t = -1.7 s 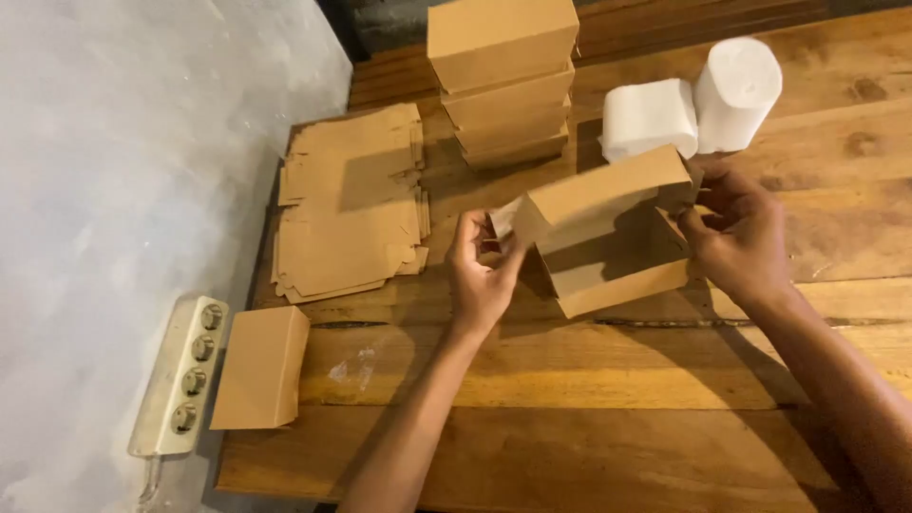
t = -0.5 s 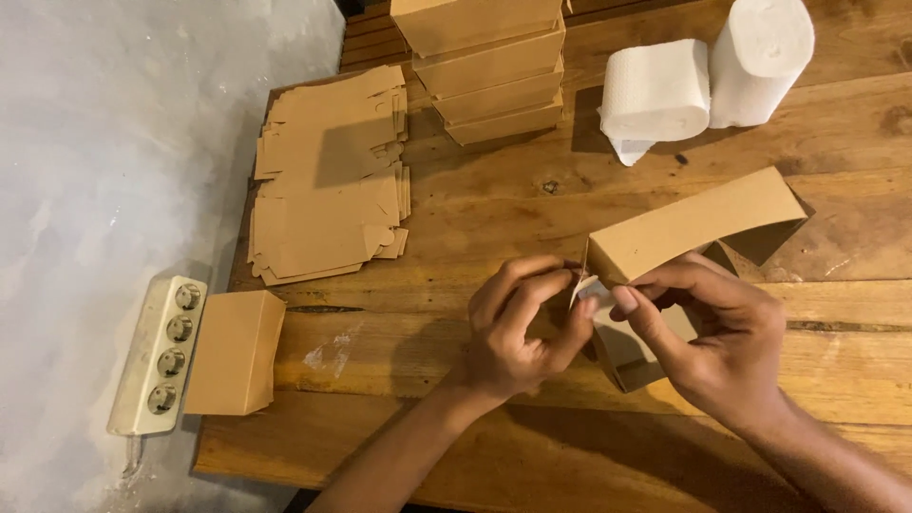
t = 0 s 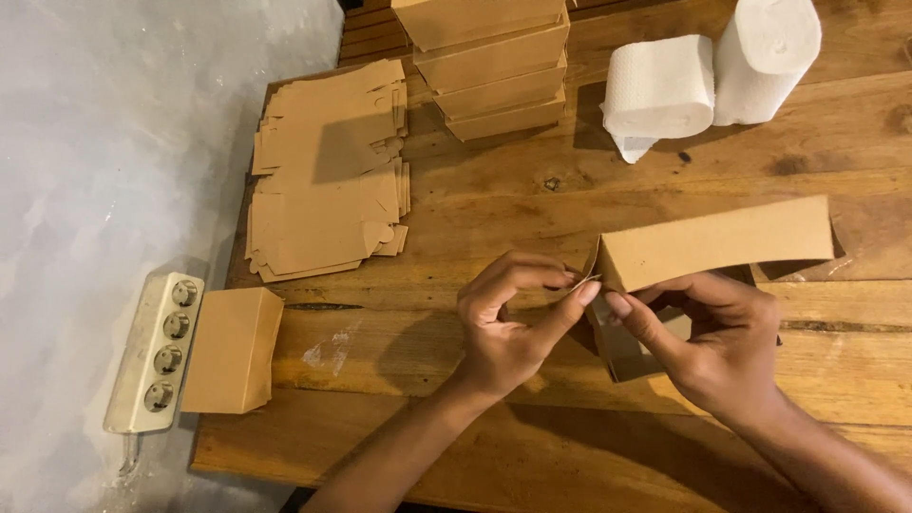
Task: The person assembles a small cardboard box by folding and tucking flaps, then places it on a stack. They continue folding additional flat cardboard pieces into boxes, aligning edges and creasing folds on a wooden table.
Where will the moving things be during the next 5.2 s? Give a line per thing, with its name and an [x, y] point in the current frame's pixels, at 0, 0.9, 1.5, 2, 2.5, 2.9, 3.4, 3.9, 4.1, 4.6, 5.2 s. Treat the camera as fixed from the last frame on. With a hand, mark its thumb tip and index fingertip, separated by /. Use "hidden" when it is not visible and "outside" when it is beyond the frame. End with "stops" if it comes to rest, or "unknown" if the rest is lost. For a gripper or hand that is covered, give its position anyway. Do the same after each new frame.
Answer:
small brown cardboard box: [698, 278] [695, 275] [704, 279] [707, 283] [707, 279] [609, 261] [555, 257] [550, 262] [547, 259] [532, 289] [538, 287]
left hand: [590, 290]/[572, 286] [589, 289]/[580, 286] [593, 297]/[585, 288] [596, 303]/[592, 288] [609, 315]/[590, 281] [510, 231]/[503, 234] [468, 205]/[470, 205] [468, 202]/[465, 206] [464, 201]/[464, 205] [461, 205]/[455, 204] [476, 210]/[471, 206]
right hand: [616, 300]/[626, 305] [616, 302]/[623, 309] [624, 300]/[628, 309] [620, 302]/[623, 312] [626, 296]/[636, 308] [587, 325]/[570, 275] [562, 365]/[546, 350] [556, 364]/[540, 355] [564, 361]/[549, 359] [643, 268]/[661, 209] [594, 311]/[613, 218]

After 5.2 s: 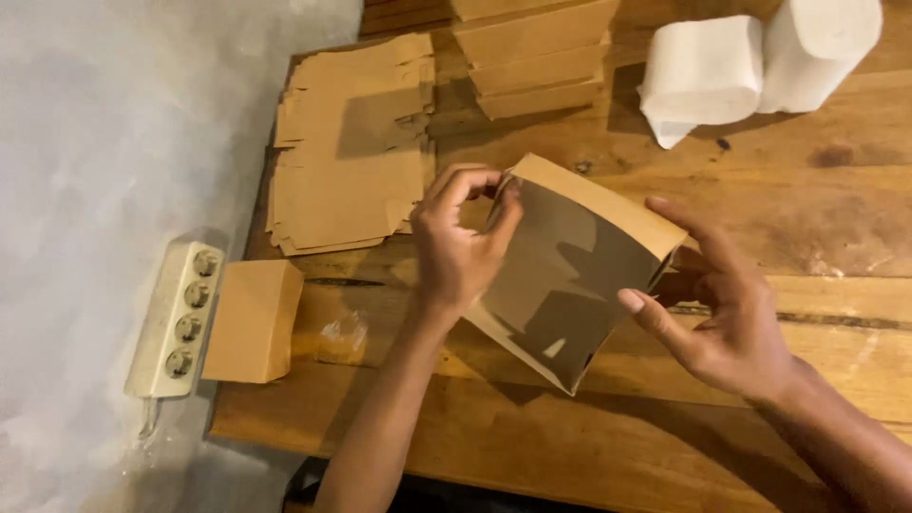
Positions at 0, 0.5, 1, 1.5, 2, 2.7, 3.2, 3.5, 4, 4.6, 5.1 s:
small brown cardboard box: [570, 271] [669, 160] [635, 176] [602, 193] [591, 215] [565, 171] [539, 141] [538, 135] [537, 133] [552, 138] [552, 138]
left hand: [510, 189]/[505, 185] [594, 308]/[513, 144] [619, 282]/[571, 181] [612, 265]/[572, 186] [568, 236]/[512, 159] [539, 201]/[521, 176] [505, 183]/[491, 147] [502, 177]/[486, 135] [495, 175]/[483, 129] [493, 178]/[486, 159] [504, 169]/[470, 154]
right hand: [627, 297]/[653, 203] [735, 190]/[788, 127] [674, 255]/[703, 174] [657, 272]/[661, 199] [675, 273]/[626, 213] [630, 206]/[583, 175] [596, 173]/[556, 147] [582, 166]/[561, 150] [581, 164]/[559, 145] [378, 230]/[382, 216] [353, 230]/[359, 212]

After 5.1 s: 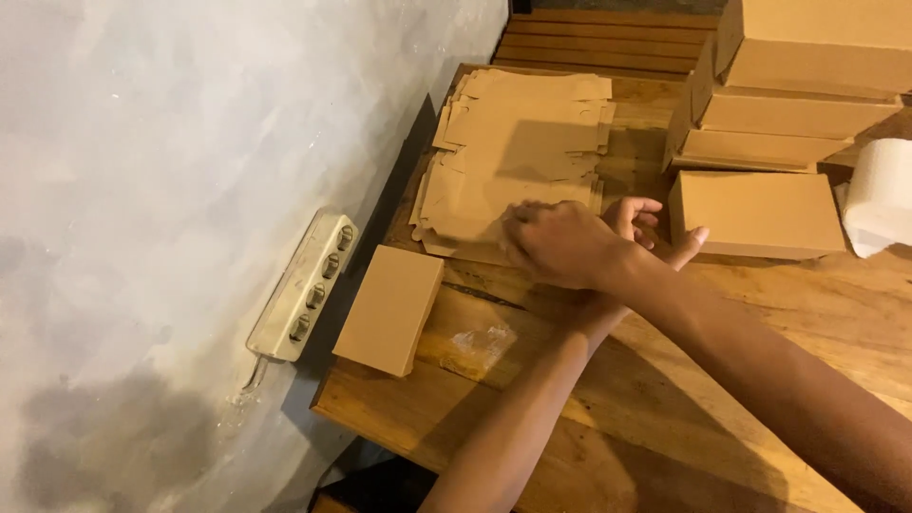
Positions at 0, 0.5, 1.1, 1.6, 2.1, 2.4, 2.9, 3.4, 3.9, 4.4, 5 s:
flat die-cut cardboard box blank: [516, 162] [518, 88] [805, 264] outside [834, 502] [771, 457] [744, 455] [740, 455] [719, 407] [696, 379] [690, 375]
left hand: [700, 232]/[655, 205] [678, 231]/[644, 213] [621, 220]/[634, 213] [722, 295]/[663, 353] [709, 337]/[704, 339] [636, 331]/[618, 336] [794, 373]/[797, 347] [786, 419]/[764, 363] [789, 476]/[825, 329] [799, 472]/[824, 326] [790, 475]/[838, 320]
right hand: [516, 248]/[521, 231] [584, 91]/[569, 88] outside outside [779, 320]/[755, 290] outside/[892, 320] outside [907, 411]/[900, 404] [875, 342]/[857, 341] [886, 357]/[840, 371] [850, 355]/[831, 342]

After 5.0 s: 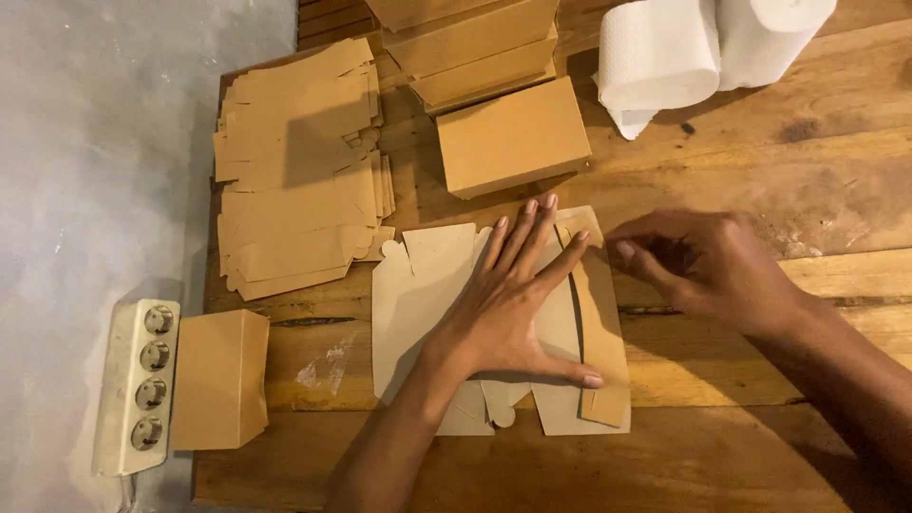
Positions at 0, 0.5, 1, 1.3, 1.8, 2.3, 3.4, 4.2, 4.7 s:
left hand: [593, 389]/[589, 227] [595, 360]/[595, 237] [594, 349]/[591, 235] [592, 357]/[590, 234] stops
right hand: [617, 253]/[605, 243] [604, 273]/[609, 189] [605, 339]/[605, 193] [603, 380]/[598, 205] [602, 355]/[604, 192] [601, 260]/[631, 170] [601, 409]/[592, 213] [601, 274]/[631, 170] [603, 365]/[608, 194]

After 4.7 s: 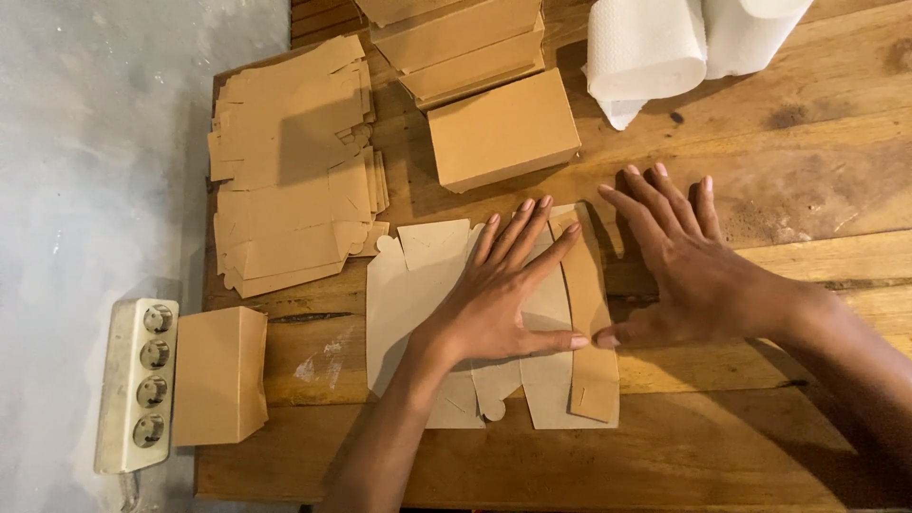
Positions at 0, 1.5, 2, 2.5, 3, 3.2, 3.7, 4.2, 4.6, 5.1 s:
left hand: [584, 346]/[579, 224] [584, 347]/[580, 225] [585, 346]/[580, 225] [585, 347]/[580, 226] [584, 346]/[582, 225] [585, 346]/[582, 227] [584, 347]/[578, 226] [584, 347]/[577, 231] [585, 351]/[561, 213] [506, 302]/[524, 202]
right hand: [596, 353]/[598, 184] [589, 291]/[601, 173] [596, 373]/[588, 194] [597, 376]/[580, 203] [592, 260]/[605, 177] [596, 246]/[608, 177] [597, 334]/[578, 202] [600, 386]/[570, 218] [591, 294]/[575, 196] [632, 300]/[608, 308]

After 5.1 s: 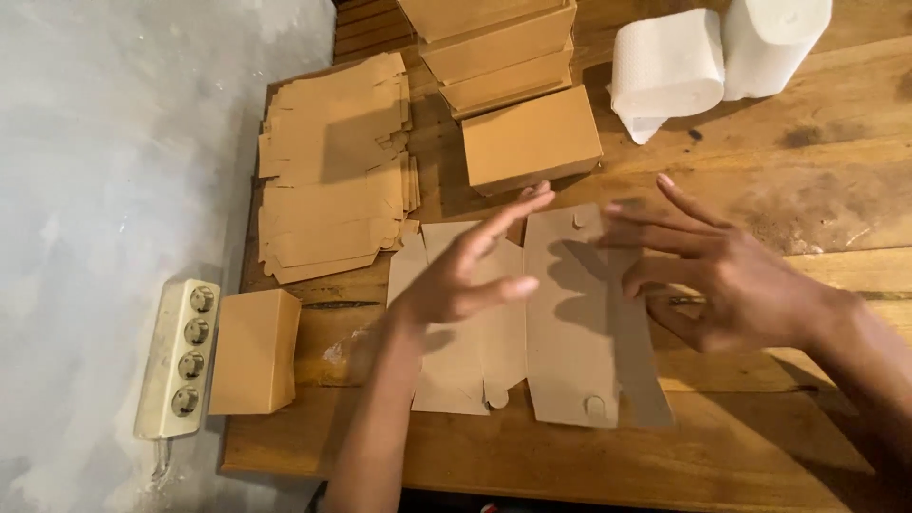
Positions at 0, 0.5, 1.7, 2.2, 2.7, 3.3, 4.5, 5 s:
flat die-cut cardboard box blank: [527, 316] [525, 258] [523, 329] stops
left hand: [530, 287]/[550, 198] [293, 195]/[416, 164] [611, 356]/[588, 219] [605, 384]/[600, 236] stops
right hand: [647, 297]/[624, 303] [672, 256]/[673, 243] [651, 348]/[645, 326] [624, 270]/[629, 223] [619, 327]/[606, 214] [622, 395]/[600, 220] [618, 346]/[609, 208] [621, 407]/[591, 233]

